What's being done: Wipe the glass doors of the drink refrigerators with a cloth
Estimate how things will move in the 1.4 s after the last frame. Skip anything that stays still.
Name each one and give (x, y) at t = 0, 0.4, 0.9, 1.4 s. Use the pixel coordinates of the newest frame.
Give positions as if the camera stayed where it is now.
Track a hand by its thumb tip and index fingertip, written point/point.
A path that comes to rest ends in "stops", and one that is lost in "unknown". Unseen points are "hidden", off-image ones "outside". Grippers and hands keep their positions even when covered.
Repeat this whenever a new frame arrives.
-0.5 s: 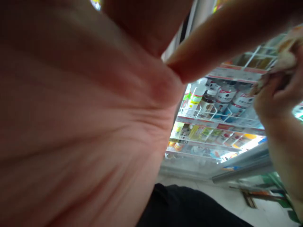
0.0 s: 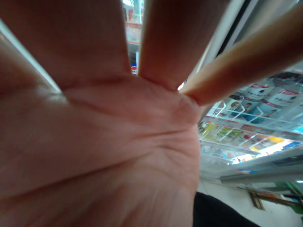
beige patterned cloth: (266, 52) (216, 54) (164, 56) (168, 39)

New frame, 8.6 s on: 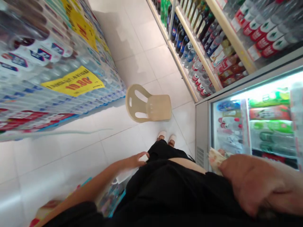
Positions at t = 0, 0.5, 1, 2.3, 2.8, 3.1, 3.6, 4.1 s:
right hand: (247, 199)/(243, 212) (205, 143)/(200, 144) (201, 164)/(195, 158) unknown

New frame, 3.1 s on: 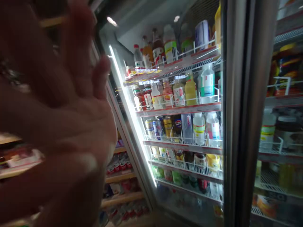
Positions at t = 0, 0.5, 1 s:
beige patterned cloth: hidden (195, 115) (183, 94)

